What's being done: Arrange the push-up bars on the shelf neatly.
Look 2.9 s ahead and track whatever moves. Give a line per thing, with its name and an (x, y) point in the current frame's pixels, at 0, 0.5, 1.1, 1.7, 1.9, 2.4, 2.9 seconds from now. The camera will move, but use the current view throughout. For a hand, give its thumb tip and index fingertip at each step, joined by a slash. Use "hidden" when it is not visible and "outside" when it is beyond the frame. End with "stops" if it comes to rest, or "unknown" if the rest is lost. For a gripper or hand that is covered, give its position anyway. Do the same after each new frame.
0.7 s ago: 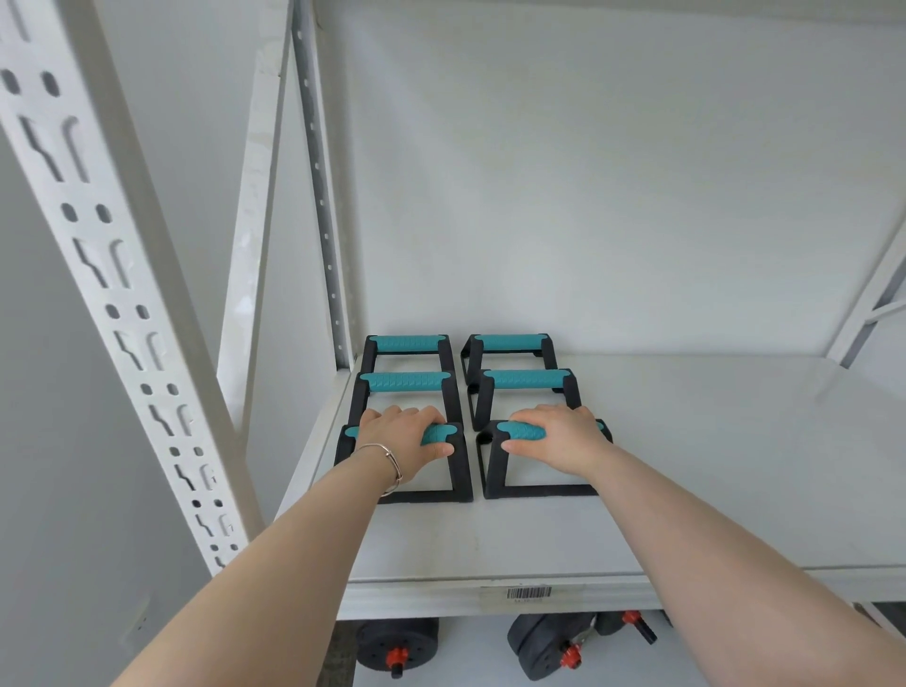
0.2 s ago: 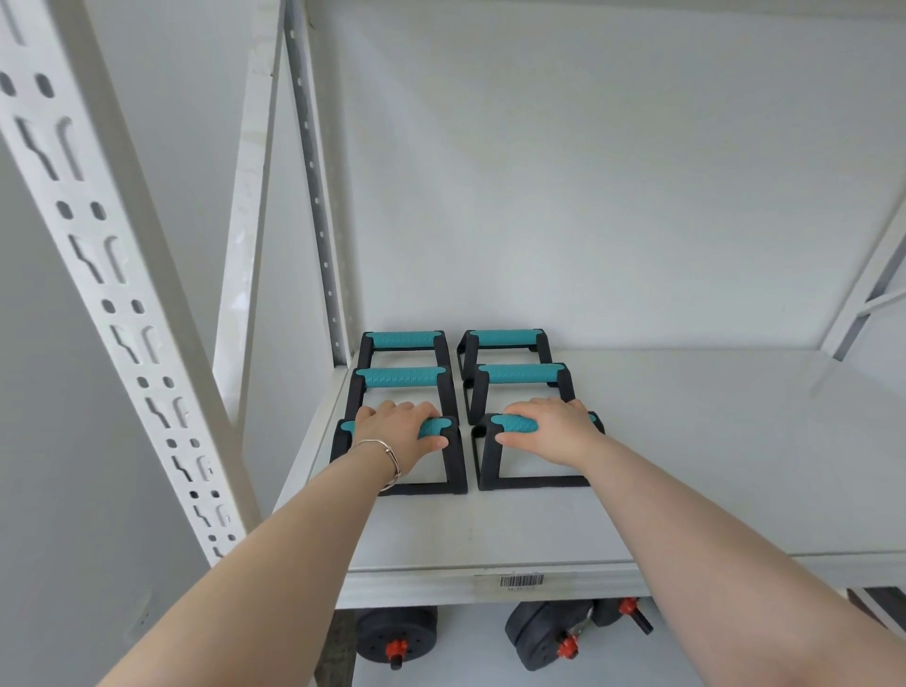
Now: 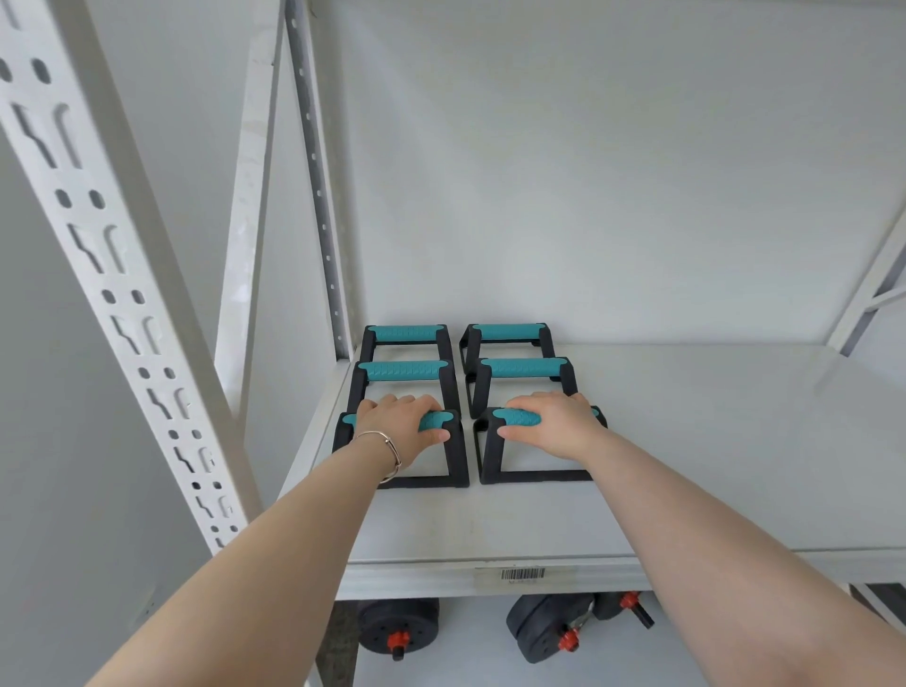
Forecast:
left hand: (445, 427)/(434, 414) (448, 428)/(435, 412) (425, 333)/(410, 316) (419, 332)/(412, 331) stops
right hand: (499, 423)/(506, 409) (499, 426)/(507, 412) (508, 331)/(532, 328) (494, 327)/(499, 328) stops

